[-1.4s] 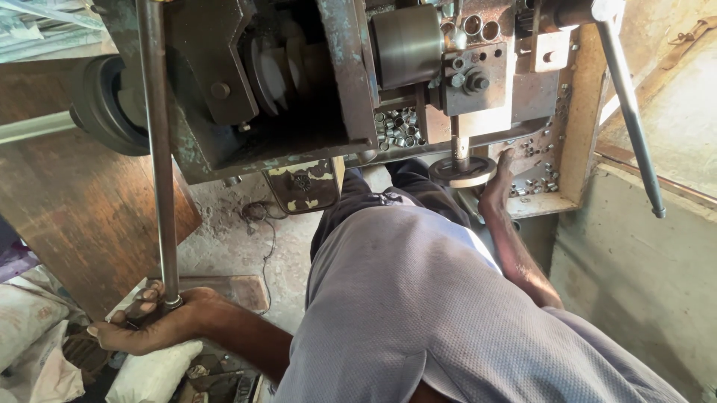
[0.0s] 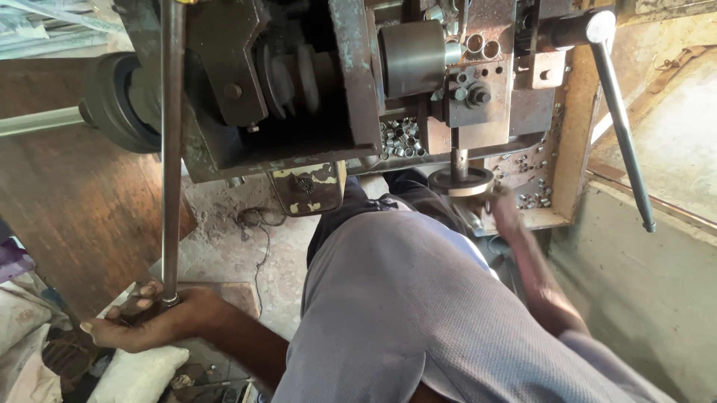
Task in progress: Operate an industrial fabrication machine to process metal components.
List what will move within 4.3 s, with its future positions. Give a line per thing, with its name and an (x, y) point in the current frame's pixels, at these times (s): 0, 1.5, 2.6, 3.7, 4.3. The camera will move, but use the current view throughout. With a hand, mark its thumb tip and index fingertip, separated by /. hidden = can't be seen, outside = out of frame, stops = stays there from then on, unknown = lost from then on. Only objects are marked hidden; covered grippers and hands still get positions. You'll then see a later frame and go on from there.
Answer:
long steel lever: (171, 151) (165, 154) (169, 153) (178, 147) (190, 158)
left hand: (123, 309)/(91, 319) (133, 289)/(90, 327) (101, 317)/(108, 312) (98, 326)/(124, 306) (165, 295)/(118, 335)
right hand: (477, 193)/(465, 192) (433, 193)/(432, 188) (444, 198)/(449, 182) (471, 182)/(457, 186) (436, 193)/(434, 194)

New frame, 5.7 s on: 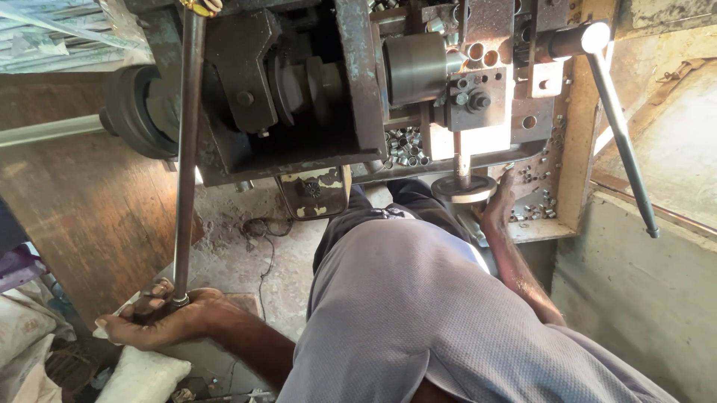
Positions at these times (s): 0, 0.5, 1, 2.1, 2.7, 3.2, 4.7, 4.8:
left hand: (105, 328)/(136, 313) (105, 327)/(134, 313) (179, 291)/(133, 327) (114, 333)/(136, 310) (114, 331)/(140, 311) (111, 329)/(128, 304) (106, 326)/(137, 311) (106, 327)/(137, 311)
right hand: (513, 174)/(489, 177) (446, 199)/(441, 199) (450, 199)/(436, 192) (512, 177)/(481, 186) (463, 190)/(450, 194) (448, 218)/(435, 205) (513, 175)/(479, 182) (511, 175)/(478, 179)

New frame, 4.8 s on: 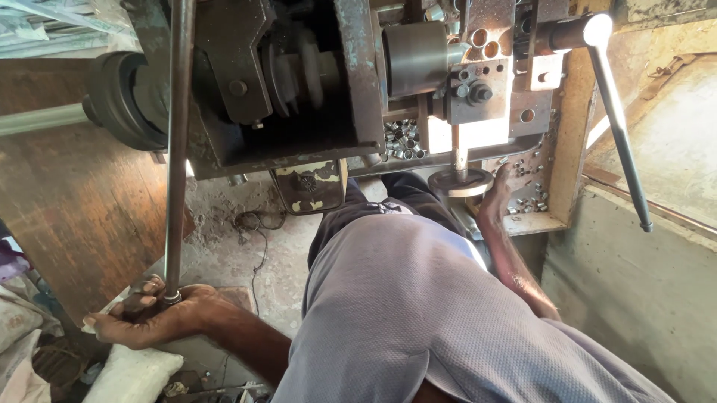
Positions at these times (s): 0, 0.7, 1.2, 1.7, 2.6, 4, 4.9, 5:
left hand: (97, 326)/(130, 310) (146, 288)/(103, 314) (134, 290)/(98, 316) (130, 297)/(98, 315) (135, 295)/(101, 316) (144, 286)/(104, 316) (103, 323)/(136, 310) (102, 322)/(134, 311)
right hand: (511, 171)/(477, 174) (462, 213)/(448, 201) (453, 199)/(446, 200) (482, 182)/(465, 190) (436, 191)/(431, 192) (494, 184)/(474, 195) (466, 189)/(452, 189) (432, 194)/(430, 194)

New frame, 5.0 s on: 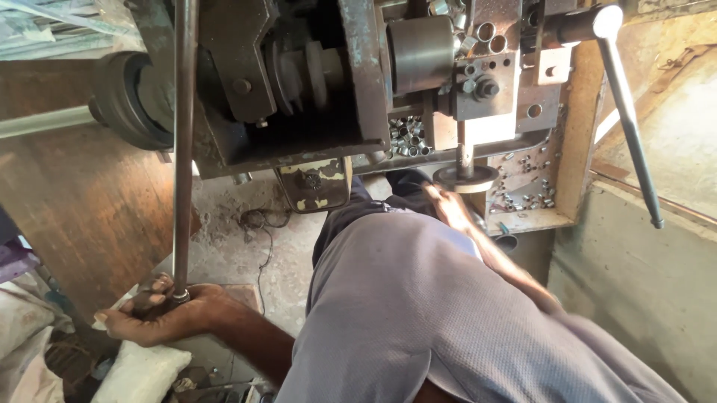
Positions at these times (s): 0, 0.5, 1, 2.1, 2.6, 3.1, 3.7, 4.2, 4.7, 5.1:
left hand: (105, 317)/(137, 305) (174, 287)/(125, 319) (134, 298)/(102, 310) (113, 321)/(135, 299) (105, 325)/(130, 306) (141, 282)/(100, 316) (105, 324)/(139, 310) (112, 326)/(138, 305) (105, 323)/(127, 301) (164, 279)/(115, 315)
right hand: (437, 189)/(434, 189) (445, 191)/(441, 188) (479, 183)/(464, 177) (504, 169)/(473, 179) (475, 202)/(464, 196) (441, 199)/(440, 188) (498, 177)/(473, 180) (516, 166)/(487, 167) (454, 184)/(449, 182) (441, 192)/(436, 180)

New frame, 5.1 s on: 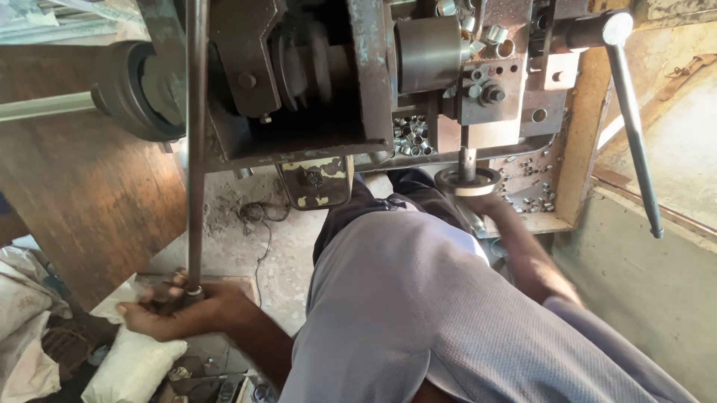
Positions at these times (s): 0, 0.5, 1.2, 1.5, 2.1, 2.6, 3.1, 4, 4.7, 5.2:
long steel lever: (196, 141) (186, 142) (186, 140) (185, 145) (185, 145) (181, 142) (190, 145) stops
left hand: (170, 276)/(121, 311) (103, 316)/(139, 305) (118, 317)/(135, 294) (117, 315)/(133, 299) (110, 314)/(144, 297) (102, 317)/(131, 297) (114, 320)/(141, 299) (109, 319)/(137, 300) (116, 320)/(145, 297) (110, 322)/(135, 303)
right hand: (446, 193)/(441, 181) (476, 190)/(466, 182) (525, 172)/(487, 173) (521, 172)/(482, 177) (466, 205)/(455, 198) (494, 184)/(473, 178) (501, 184)/(476, 185) (447, 195)/(441, 192) (452, 193)/(443, 181) (448, 200)/(448, 196)

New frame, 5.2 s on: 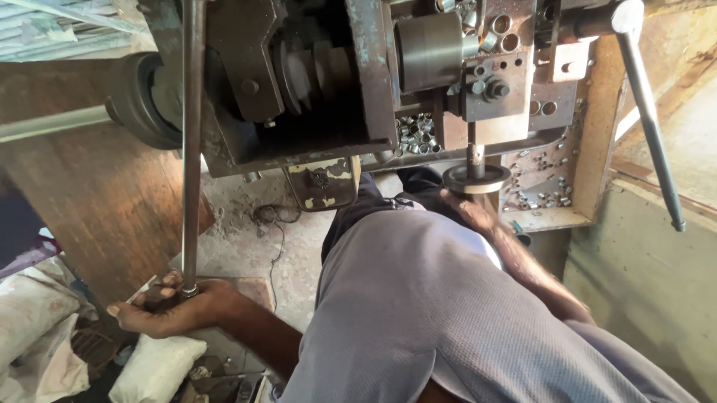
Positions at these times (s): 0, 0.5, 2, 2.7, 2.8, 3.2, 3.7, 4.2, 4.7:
right hand: (455, 194)/(455, 190) (532, 164)/(496, 182) (487, 193)/(474, 191) (530, 170)/(496, 181) (532, 167)/(498, 185) (527, 165)/(492, 173) (493, 196)/(483, 189) (465, 192)/(457, 188) (475, 191)/(467, 193)

